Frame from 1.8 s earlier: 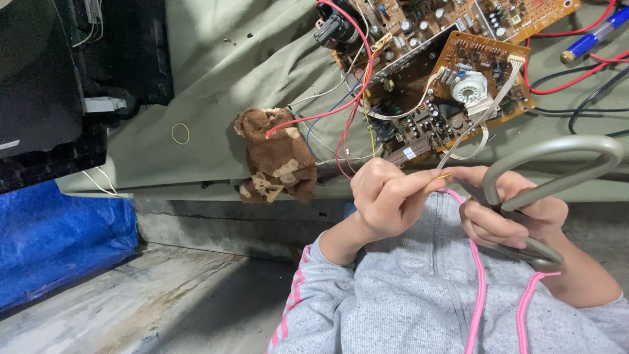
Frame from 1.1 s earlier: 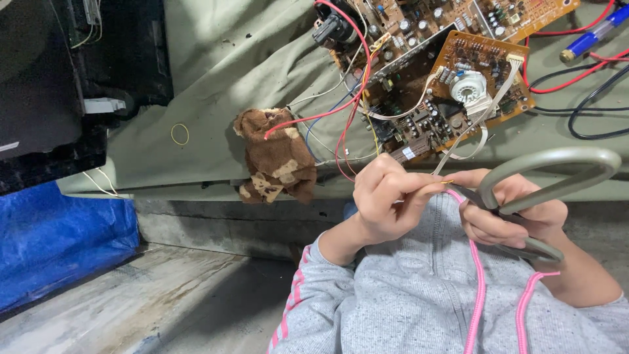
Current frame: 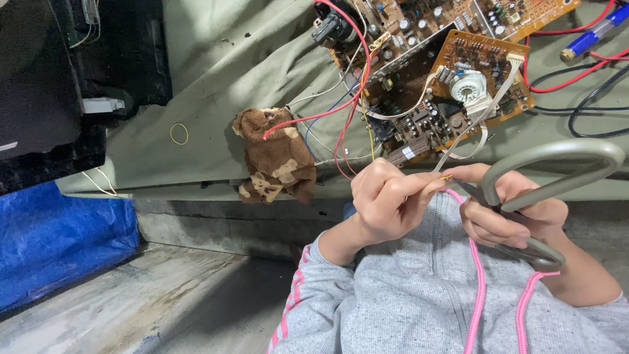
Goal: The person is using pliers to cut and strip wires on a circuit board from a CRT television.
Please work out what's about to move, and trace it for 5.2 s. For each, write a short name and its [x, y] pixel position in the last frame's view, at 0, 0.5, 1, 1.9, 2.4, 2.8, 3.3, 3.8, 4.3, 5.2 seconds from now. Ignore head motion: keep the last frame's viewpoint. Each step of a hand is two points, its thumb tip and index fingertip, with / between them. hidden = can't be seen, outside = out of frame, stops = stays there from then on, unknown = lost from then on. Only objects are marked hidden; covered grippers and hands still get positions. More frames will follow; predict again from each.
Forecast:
large scissors with grey-green handles: [500, 208] [500, 207] [500, 207] [493, 199] [497, 194] [507, 197] [503, 201] [504, 202] [511, 202] [505, 204]
thin yellow wire: [372, 148] [371, 149] [372, 149] [380, 137] [415, 151] [368, 151] [378, 150] [385, 151] stops
left hand: [439, 176]/[433, 177] [442, 173]/[433, 175] [445, 174]/[436, 173] [432, 162]/[427, 184] [437, 163]/[425, 139] [437, 166]/[440, 160] [445, 173]/[440, 160] [446, 179]/[432, 172] [454, 185]/[436, 165] [441, 185]/[437, 179]
right hand: [523, 197]/[447, 176] [522, 193]/[446, 172] [523, 194]/[449, 174] [510, 176]/[437, 172] [519, 163]/[447, 157] [532, 168]/[459, 151] [518, 186]/[451, 153] [528, 175]/[453, 161] [540, 180]/[464, 161] [530, 182]/[455, 171]

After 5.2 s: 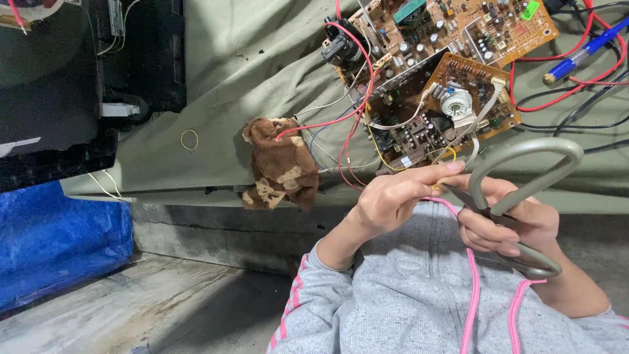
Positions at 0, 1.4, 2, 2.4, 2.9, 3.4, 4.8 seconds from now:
thin yellow wire: [385, 163] [375, 167] [372, 167] [372, 165] [371, 166] [378, 165] [381, 166]
right hand: [512, 193]/[447, 183] [508, 208]/[442, 189] [492, 199]/[439, 188] [493, 203]/[440, 193] [498, 209]/[437, 191] [503, 205]/[446, 192] [500, 196]/[448, 191]

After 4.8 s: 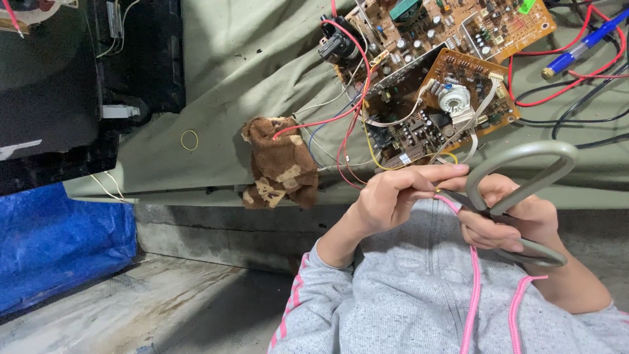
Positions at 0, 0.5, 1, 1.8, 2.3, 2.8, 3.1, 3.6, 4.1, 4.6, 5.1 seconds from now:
large scissors with grey-green handles: [491, 213] [494, 209] [495, 209] [489, 208] [483, 211] [471, 231] [462, 224] [462, 219] stops
thin yellow wire: [378, 164] [368, 162] [358, 157] [352, 160] [358, 162] [373, 160] [374, 159] [378, 161] [387, 161] [390, 156] [391, 155]
left hand: [430, 188]/[421, 188] [430, 189]/[425, 181] [436, 187]/[431, 177] [435, 171]/[425, 173] [435, 177]/[434, 166] [452, 225]/[421, 204] [446, 213]/[419, 204] [452, 219]/[429, 206] [453, 224]/[426, 216] [454, 221]/[433, 220] [455, 219]/[434, 214]
right hand: [498, 194]/[446, 189] [511, 188]/[446, 182] [516, 188]/[449, 179] [515, 190]/[440, 169] [493, 205]/[442, 167] [479, 233]/[445, 187] [466, 241]/[443, 188] [455, 239]/[451, 187] [451, 245]/[447, 191] [447, 241]/[449, 188] [447, 235]/[452, 187]

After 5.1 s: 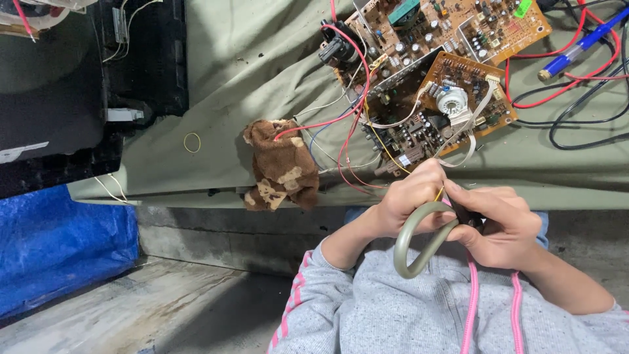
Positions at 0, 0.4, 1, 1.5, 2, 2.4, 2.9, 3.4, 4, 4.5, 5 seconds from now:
large scissors with grey-green handles: [460, 216] [463, 215] [471, 205] [490, 214] [489, 231] [490, 234] [481, 235] [484, 222] [473, 216] [460, 220] [461, 217]
thin yellow wire: [389, 155] [390, 155] [386, 152] [388, 153] [390, 155] [389, 151] [377, 152] [376, 147] [372, 149] [377, 146] [381, 149]
left hand: [452, 218]/[432, 213] [454, 216]/[434, 211] [443, 203]/[423, 210] [431, 193]/[440, 208] [433, 209]/[432, 229] [431, 200]/[441, 206] [428, 196]/[425, 196] [426, 189]/[423, 189] [433, 184]/[431, 176] [421, 185]/[424, 184] [423, 187]/[423, 188]
right hand: [445, 234]/[450, 187] [446, 230]/[454, 185] [458, 215]/[473, 173] [506, 206]/[459, 158] [519, 209]/[439, 193] [504, 220]/[446, 200] [496, 223]/[440, 210] [495, 208]/[440, 197] [489, 222]/[453, 164] [452, 239]/[446, 178] [446, 238]/[448, 184]

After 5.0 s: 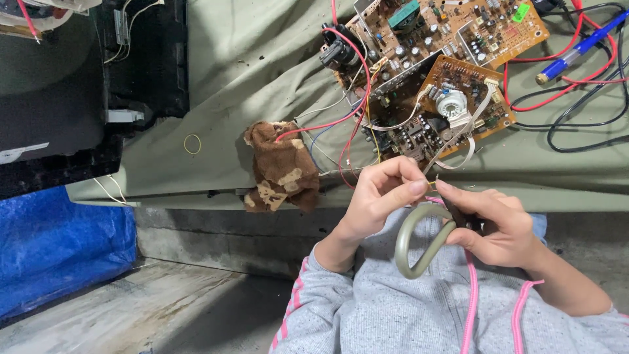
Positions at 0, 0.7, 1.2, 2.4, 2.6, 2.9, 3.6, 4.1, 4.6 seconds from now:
large scissors with grey-green handles: [457, 219] [458, 213] [481, 226] [468, 133] [468, 150] [489, 143] [515, 148] [475, 191] [460, 196]
thin yellow wire: [378, 151] [364, 161] [372, 162] [378, 145] [381, 150] [384, 151] [382, 143] [428, 178] [433, 178]
left hand: [420, 189]/[420, 190] [428, 210]/[433, 191] [425, 192]/[438, 192] [374, 179]/[393, 176] [385, 197]/[401, 188] [386, 204]/[404, 191] [438, 169]/[443, 158] [412, 170]/[419, 172] [421, 165]/[424, 165]
right hand: [443, 240]/[445, 186] [441, 232]/[445, 184] [498, 217]/[447, 186] [493, 147]/[525, 122] [509, 144]/[517, 147] [486, 164]/[488, 153] [514, 210]/[476, 165] [464, 243]/[444, 218] [452, 225]/[442, 213]

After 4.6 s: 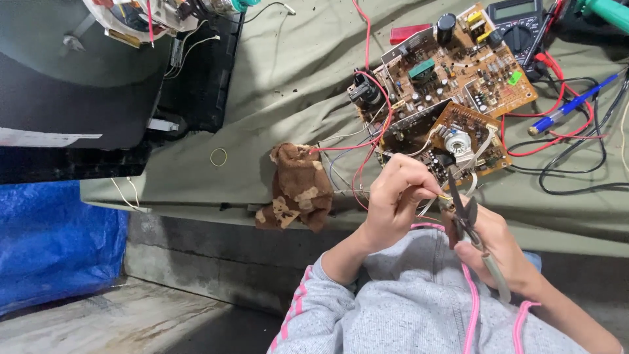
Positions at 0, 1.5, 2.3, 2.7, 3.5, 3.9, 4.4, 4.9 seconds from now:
large scissors with grey-green handles: [464, 220] [461, 225] [458, 230] [460, 224] [472, 214] [556, 197] [553, 195] [537, 180]
thin yellow wire: [444, 199] [440, 205] [380, 158] [379, 159] [390, 165] [388, 171] [382, 173] [384, 175]
left hand: [434, 188]/[437, 187] [428, 194]/[431, 192] [418, 193]/[423, 193] [418, 190]/[425, 186] [432, 188]/[437, 185] [449, 198]/[454, 189] [460, 199]/[462, 189] [458, 206]/[457, 202]
right hand: [457, 243]/[447, 236] [467, 247]/[450, 239] [453, 256]/[456, 235] [451, 250]/[457, 229] [442, 244]/[469, 206] [489, 212]/[515, 196] [483, 201]/[511, 194] [482, 216]/[497, 203]

